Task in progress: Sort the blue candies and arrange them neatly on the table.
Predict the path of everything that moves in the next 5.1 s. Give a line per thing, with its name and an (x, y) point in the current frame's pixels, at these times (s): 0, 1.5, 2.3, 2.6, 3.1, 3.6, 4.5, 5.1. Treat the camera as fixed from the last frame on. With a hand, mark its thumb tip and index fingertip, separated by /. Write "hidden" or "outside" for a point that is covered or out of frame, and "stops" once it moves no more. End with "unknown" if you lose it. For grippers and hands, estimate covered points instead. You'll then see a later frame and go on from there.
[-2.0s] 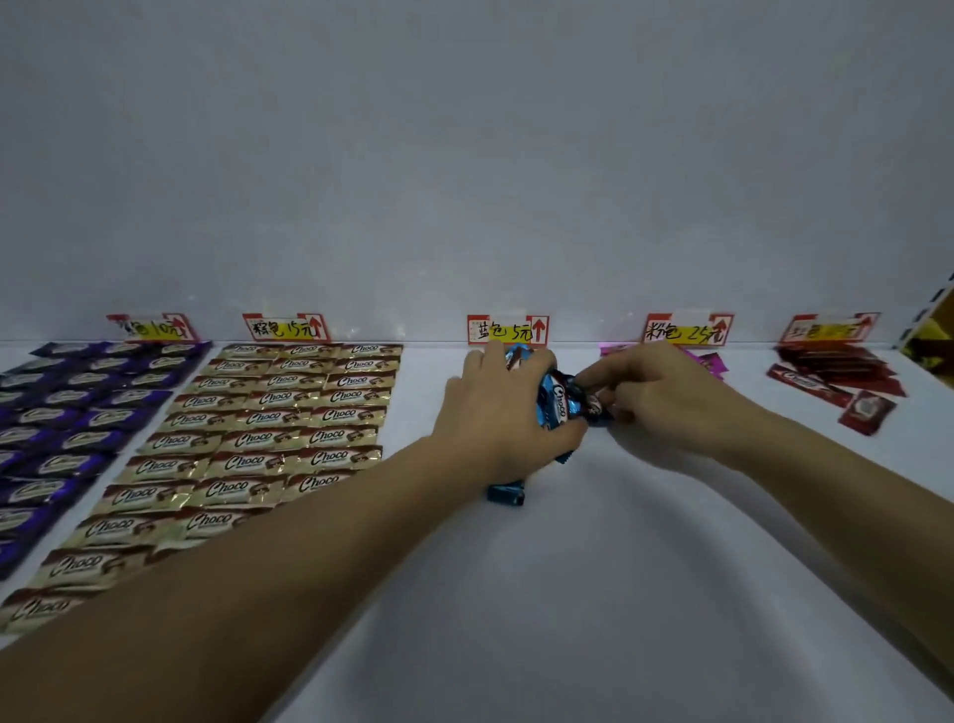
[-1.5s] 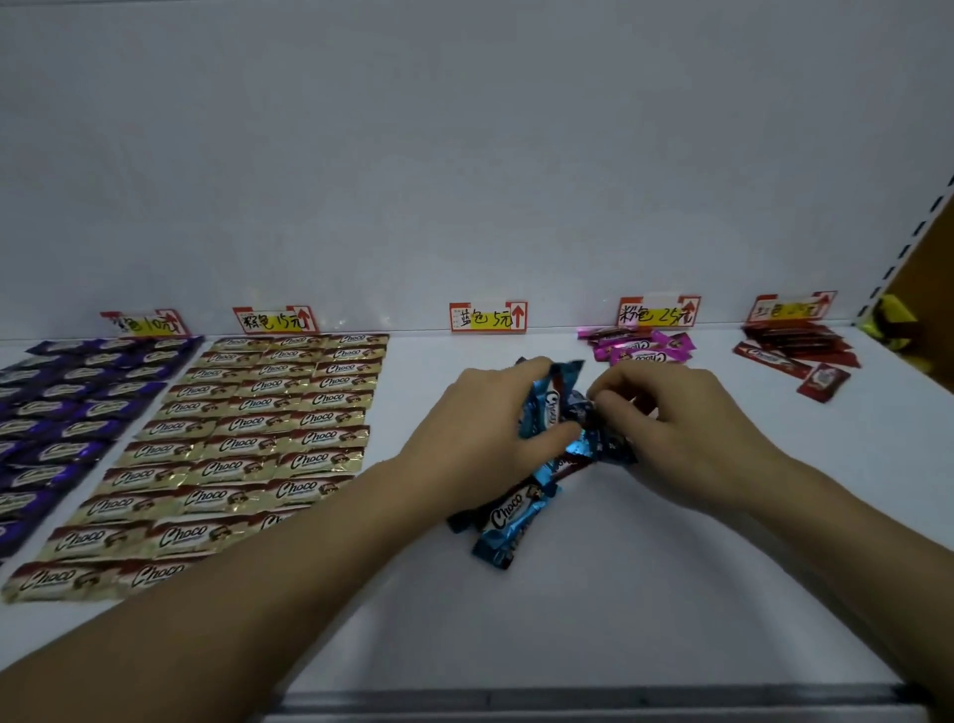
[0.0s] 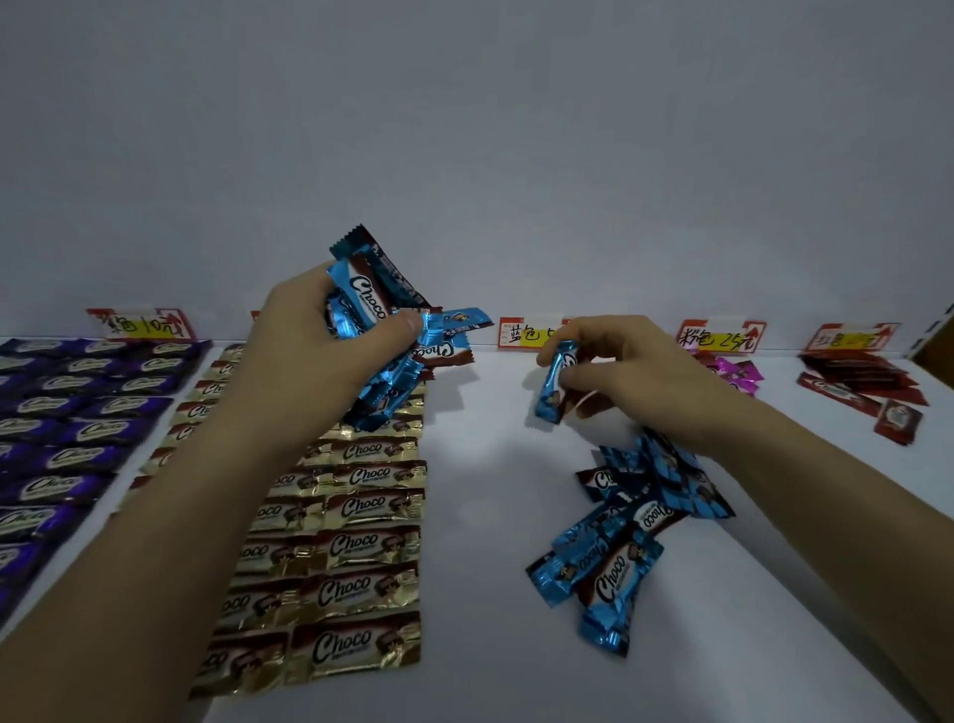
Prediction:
bunch of blue Choco candies: (385, 328) (388, 334) (396, 341) (397, 343) (441, 357) (447, 360) (438, 361) (444, 366)
blue Choco candy: (555, 382) (488, 356) stops
blue Choco candy: hidden (554, 332) (543, 358) (535, 358) (542, 358) stops
blue Choco candy: hidden hidden hidden hidden (502, 374) (615, 357) (597, 358) (603, 359)
left hand: (418, 301)/(403, 297) (424, 313)/(407, 304) (433, 321)/(413, 312) (433, 321)/(416, 312) (481, 337)/(459, 330) (479, 338)/(457, 335) (473, 343)/(449, 335) (479, 347)/(454, 337)
right hand: (564, 371)/(539, 359) (551, 339)/(555, 321) (566, 369)/(552, 368) (562, 371)/(543, 357) (521, 377)/(511, 353) (607, 358)/(596, 333) (607, 362)/(591, 353) (617, 361)/(597, 351)

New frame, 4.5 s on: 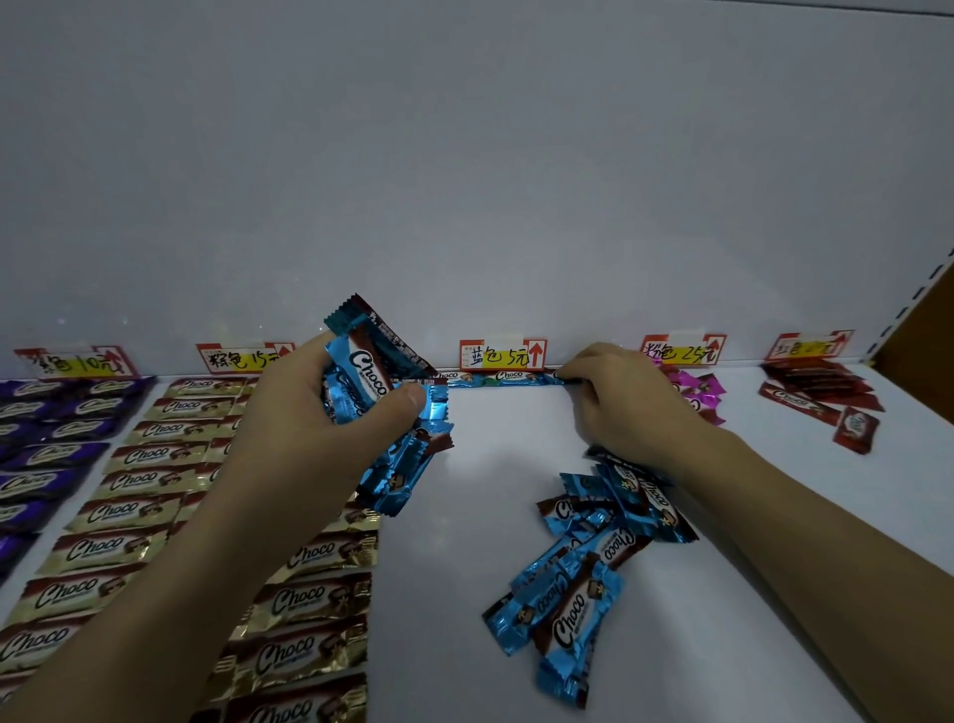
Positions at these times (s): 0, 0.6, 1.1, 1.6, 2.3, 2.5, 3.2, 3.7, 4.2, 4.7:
bunch of blue Choco candies: (382, 400) (388, 405) (384, 391) (396, 400) (392, 401) (352, 379) (269, 330) (284, 331) (302, 344) (402, 452)
blue Choco candy: hidden hidden (441, 391) (456, 410) (454, 429) (480, 412) (459, 413) (435, 401) stops
left hand: (418, 378)/(393, 371) (424, 383)/(398, 373) (421, 369)/(398, 368) (421, 374)/(402, 374) (424, 384)/(400, 386) (389, 361)/(371, 355) (300, 314)/(287, 295) (306, 316)/(295, 301) (326, 332)/(311, 316) (436, 439)/(437, 406)
right hand: (570, 381)/(555, 372) (580, 380)/(561, 370) (453, 378)/(440, 368) (474, 405)/(464, 374) (441, 434)/(468, 409) (499, 411)/(481, 407) (451, 428)/(469, 422) (446, 394)/(428, 393) (459, 391)/(445, 395) (457, 352)/(451, 336)

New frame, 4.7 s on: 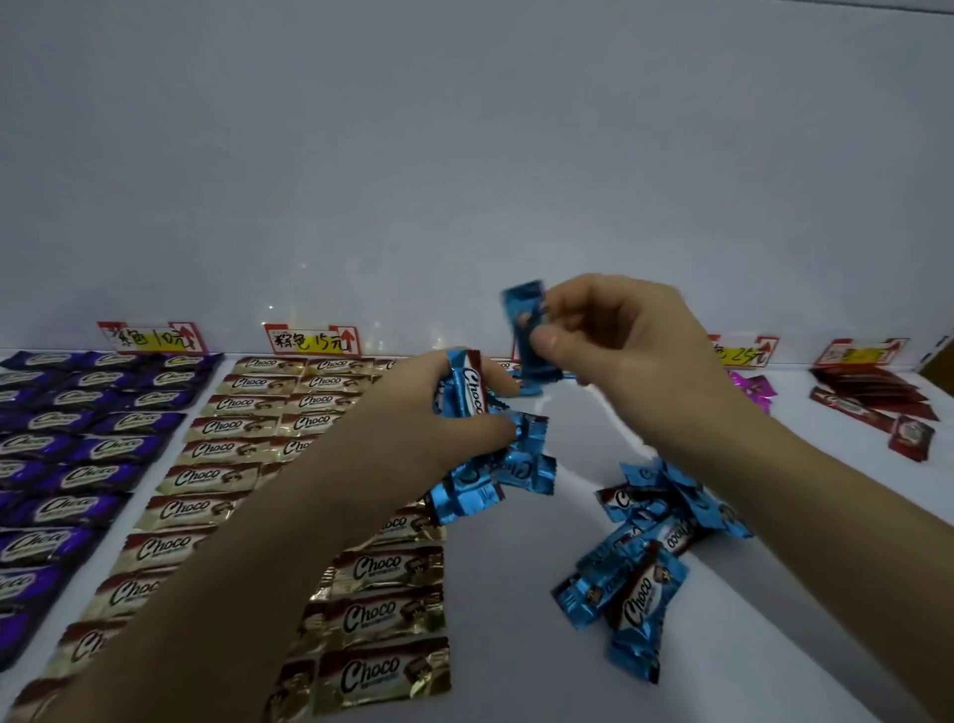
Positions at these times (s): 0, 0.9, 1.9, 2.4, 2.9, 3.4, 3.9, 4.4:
bunch of blue Choco candies: (483, 432) (439, 374) (504, 423) (476, 408) (490, 406) (478, 406) (489, 402) (472, 405)
blue Choco candy: (529, 331) (570, 391) (577, 388) stops
blue Choco candy: hidden hidden (546, 392) (691, 336) (649, 354) (635, 388) (629, 387) (637, 387)
pile of pink candies: (751, 391) (751, 391) (751, 391) (751, 391) (751, 391) (751, 391) (751, 391) (711, 386)
left hand: (516, 422)/(517, 390) (469, 360)/(469, 360) (577, 432)/(547, 355) (502, 381)/(500, 350) (528, 370)/(537, 343) (509, 383)/(513, 347) (531, 377)/(529, 339) (510, 385)/(476, 298)
right hand: (536, 340)/(533, 324) (589, 392)/(579, 386) (555, 396)/(546, 364) (691, 323)/(679, 312) (643, 363)/(635, 331) (654, 391)/(637, 381) (650, 384)/(633, 374) (701, 388)/(688, 370)

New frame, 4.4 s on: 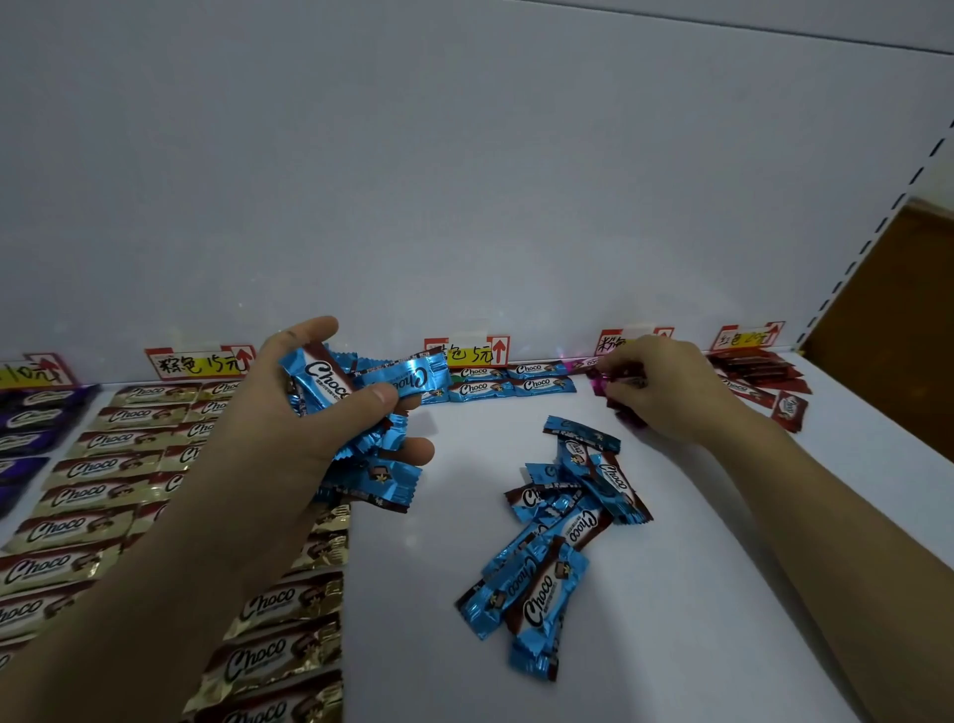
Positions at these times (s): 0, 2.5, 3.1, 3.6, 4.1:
bunch of blue Choco candies: (358, 420) hidden hidden (346, 428) (338, 427)
blue Choco candy: hidden (405, 419) (418, 417) (429, 415) (429, 415)
blue Choco candy: hidden hidden (405, 401) (509, 420) (488, 411)
pile of pink candies: (611, 379) (646, 390) stops
right hand: (608, 381)/(596, 365) (427, 404)/(431, 420) (410, 381)/(403, 361) (520, 423)/(494, 411) (505, 403)/(492, 398)

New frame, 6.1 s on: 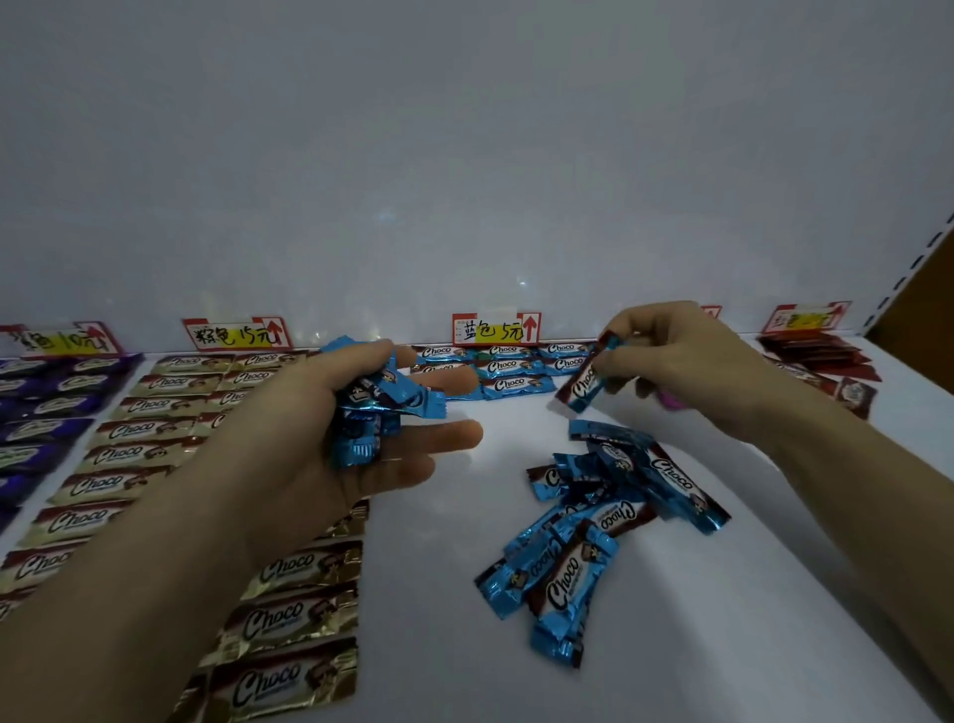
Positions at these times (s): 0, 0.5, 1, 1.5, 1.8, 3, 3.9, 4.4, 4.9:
bunch of blue Choco candies: (373, 402) (390, 402) (380, 398) (405, 402) (369, 382) (289, 335) (377, 372) (381, 372) (387, 362)
blue Choco candy: hidden hidden hidden (466, 414) (460, 394) (430, 415) (456, 411) stops
blue Choco candy: hidden hidden hidden hidden hidden hidden (559, 318) (525, 403) (516, 411)
left hand: (410, 355)/(437, 369) (411, 368)/(436, 375) (400, 392)/(445, 364) (489, 413)/(471, 377) (426, 367)/(428, 351) (290, 298)/(330, 283) (412, 370)/(421, 374) (427, 369)/(428, 390) (393, 385)/(427, 372)
right hand: (593, 361)/(595, 366) (602, 366)/(603, 370) (592, 376)/(580, 376) (496, 366)/(478, 357) (508, 380)/(492, 358) (453, 405)/(448, 417) (549, 319)/(534, 303) (515, 413)/(498, 396) (532, 401)/(516, 393)

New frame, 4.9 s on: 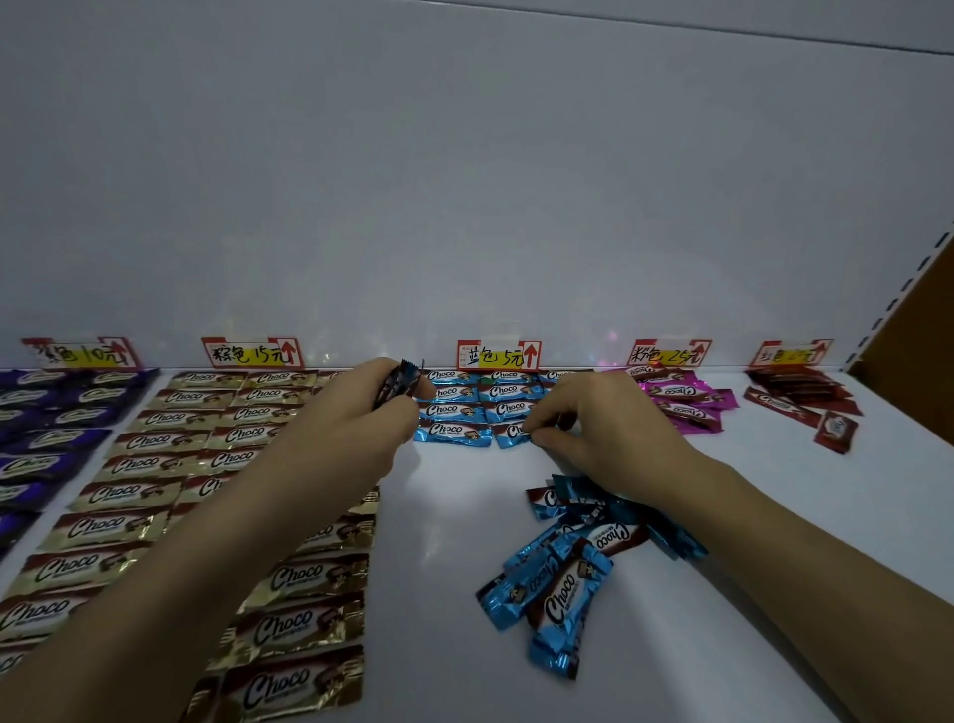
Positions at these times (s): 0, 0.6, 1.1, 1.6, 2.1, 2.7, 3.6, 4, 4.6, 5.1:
bunch of blue Choco candies: (398, 383) (428, 407) (419, 398) (434, 403) (438, 404) (440, 401) (416, 386) (315, 324) (333, 314) (360, 351)
blue Choco candy: hidden hidden (601, 372) (582, 452) (593, 426) (579, 423) (588, 426) stops
blue Choco candy: hidden hidden hidden hidden hidden hidden (452, 439) (449, 414) (442, 459) (434, 455)
left hand: (403, 405)/(436, 394) (448, 418)/(471, 416) (460, 392)/(467, 431) (473, 415)/(464, 441) (443, 435)/(483, 419) (443, 434)/(484, 416) (466, 397)/(472, 377) (339, 322)/(363, 330) (356, 333)/(380, 329) (358, 367)/(407, 349)
right hand: (532, 424)/(517, 416) (527, 393)/(515, 376) (608, 367)/(597, 353) (593, 432)/(588, 430) (601, 405)/(608, 407) (588, 411)/(580, 405) (471, 420)/(464, 363) (482, 394)/(459, 379) (459, 456)/(439, 458) (454, 433)/(437, 434)

